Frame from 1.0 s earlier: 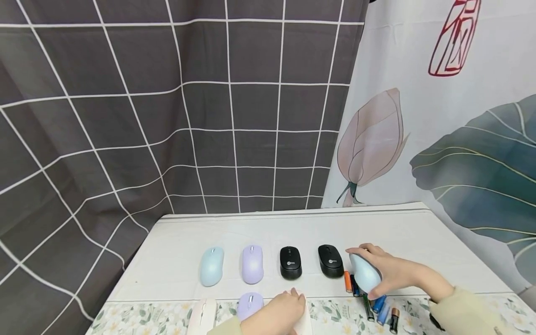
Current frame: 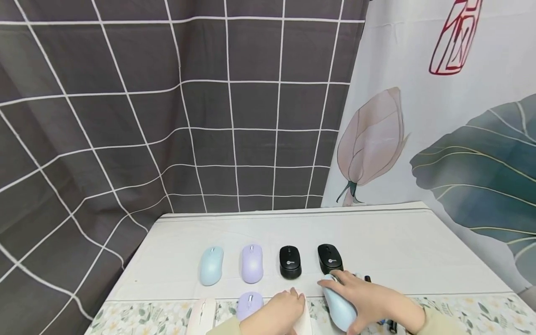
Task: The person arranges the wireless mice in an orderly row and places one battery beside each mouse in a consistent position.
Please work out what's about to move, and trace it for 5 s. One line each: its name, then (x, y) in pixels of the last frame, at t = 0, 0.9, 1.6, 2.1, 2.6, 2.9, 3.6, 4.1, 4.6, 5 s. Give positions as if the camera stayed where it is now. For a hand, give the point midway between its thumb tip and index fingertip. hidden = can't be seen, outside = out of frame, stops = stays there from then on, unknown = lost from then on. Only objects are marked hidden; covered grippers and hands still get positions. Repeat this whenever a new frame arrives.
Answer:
left hand: (303, 318) (303, 318) (302, 321) (301, 322) (314, 322) (339, 298) (359, 278) (359, 289) (361, 291) (357, 285)
right hand: (334, 311) (334, 324) (335, 324) (335, 304) (364, 263) (388, 248) (434, 237) (438, 243) (432, 239) (418, 232)

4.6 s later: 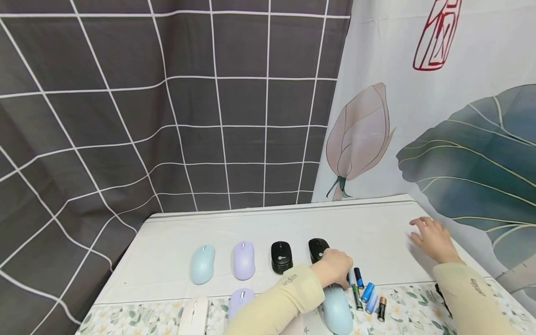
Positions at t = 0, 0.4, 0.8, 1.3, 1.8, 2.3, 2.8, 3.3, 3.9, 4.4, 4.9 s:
black and blue battery: (345, 273) (344, 270) (337, 263) (318, 256) (292, 254) (267, 257) (241, 256) (222, 264) (194, 274) (179, 284) (178, 284)
left hand: (351, 282) (347, 277) (341, 267) (322, 258) (295, 255) (271, 259) (247, 259) (228, 266) (198, 276) (183, 288) (183, 288)
right hand: (417, 230) (404, 224) (384, 224) (353, 235) (334, 243) (322, 248) (310, 250) (292, 256) (255, 268) (212, 275) (199, 268)

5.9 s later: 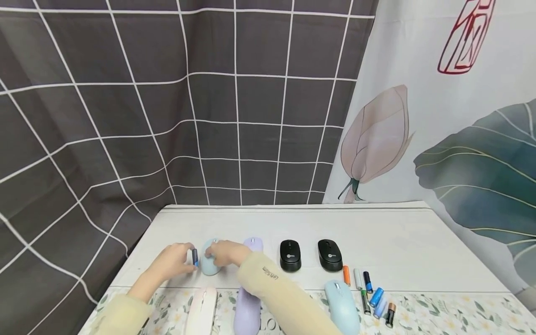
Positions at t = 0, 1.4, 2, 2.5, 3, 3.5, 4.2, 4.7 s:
left hand: (196, 261) (203, 259) (203, 258) (208, 251) (236, 245) (271, 261) (317, 260) (346, 268)
right hand: (212, 263) (211, 265) (220, 256) (237, 242) (262, 232) (299, 226) (343, 229) (368, 229)

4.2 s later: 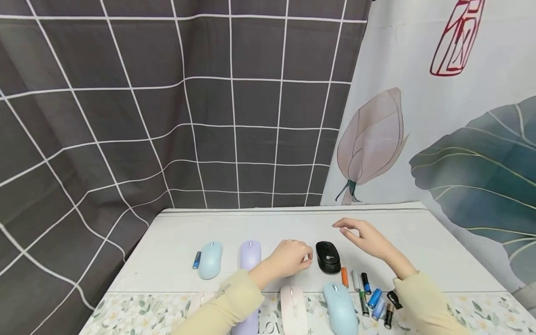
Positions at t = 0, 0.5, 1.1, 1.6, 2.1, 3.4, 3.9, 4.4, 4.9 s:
orange battery: (344, 277) (344, 277) hidden hidden hidden (323, 263) (302, 257) (282, 259) (269, 260)
left hand: (315, 262) (344, 269) (356, 284) (358, 283) (356, 282) (329, 265) (307, 259) (289, 261) (274, 262)
right hand: (340, 230) (365, 230) (372, 231) (371, 231) (369, 230) (342, 226) (327, 233) (310, 239) (294, 252)

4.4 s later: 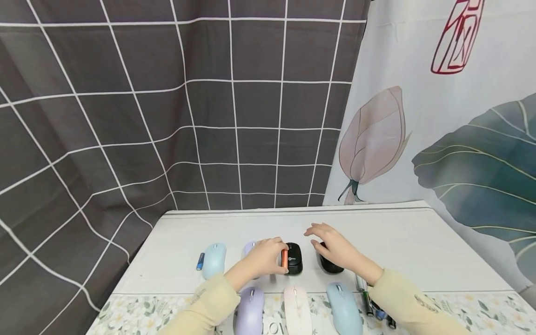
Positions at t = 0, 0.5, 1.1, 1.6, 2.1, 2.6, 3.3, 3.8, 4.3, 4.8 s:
orange battery: (285, 260) (271, 260) (243, 261) (237, 258) (238, 256) stops
left hand: (291, 262) (277, 263) (248, 264) (242, 263) (243, 262) stops
right hand: (312, 240) (296, 252) (267, 258) (255, 259) (255, 259) (256, 259) (255, 260) (255, 260) (265, 256) (289, 244)

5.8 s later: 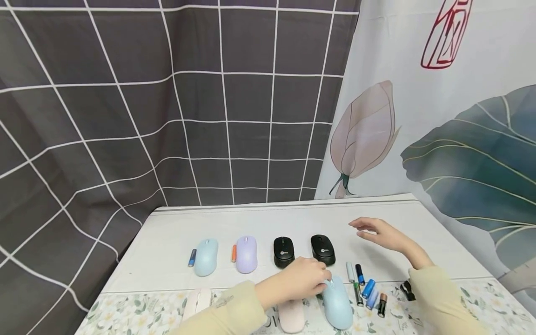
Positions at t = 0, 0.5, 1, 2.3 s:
left hand: (331, 285) (365, 291) (375, 301) (369, 292)
right hand: (358, 231) (385, 243) (407, 248) (396, 246)

